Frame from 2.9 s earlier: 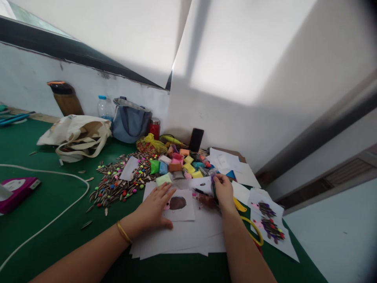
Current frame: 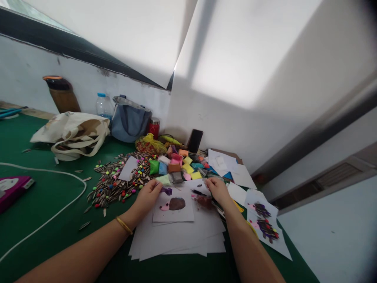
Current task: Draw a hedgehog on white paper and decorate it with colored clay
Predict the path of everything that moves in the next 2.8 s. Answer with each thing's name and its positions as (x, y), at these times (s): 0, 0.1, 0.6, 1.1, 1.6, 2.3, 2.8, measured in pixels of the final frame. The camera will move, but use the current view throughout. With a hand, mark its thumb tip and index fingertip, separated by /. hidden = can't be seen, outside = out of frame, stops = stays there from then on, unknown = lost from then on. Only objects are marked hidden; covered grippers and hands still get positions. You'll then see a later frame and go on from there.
right hand: (206, 181)/(205, 185) (205, 182)/(203, 185) (209, 182)/(207, 186) (216, 185)/(213, 187) (215, 187)/(215, 186) (209, 180)/(207, 184) (201, 187)/(200, 189)

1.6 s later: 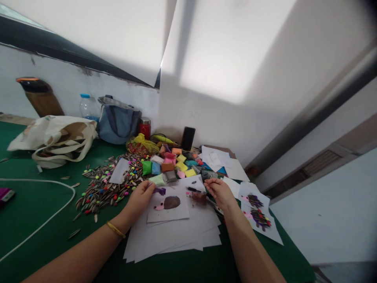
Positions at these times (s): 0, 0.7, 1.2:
right hand: (208, 184)/(208, 182) (203, 177)/(200, 181) (195, 185)/(194, 187)

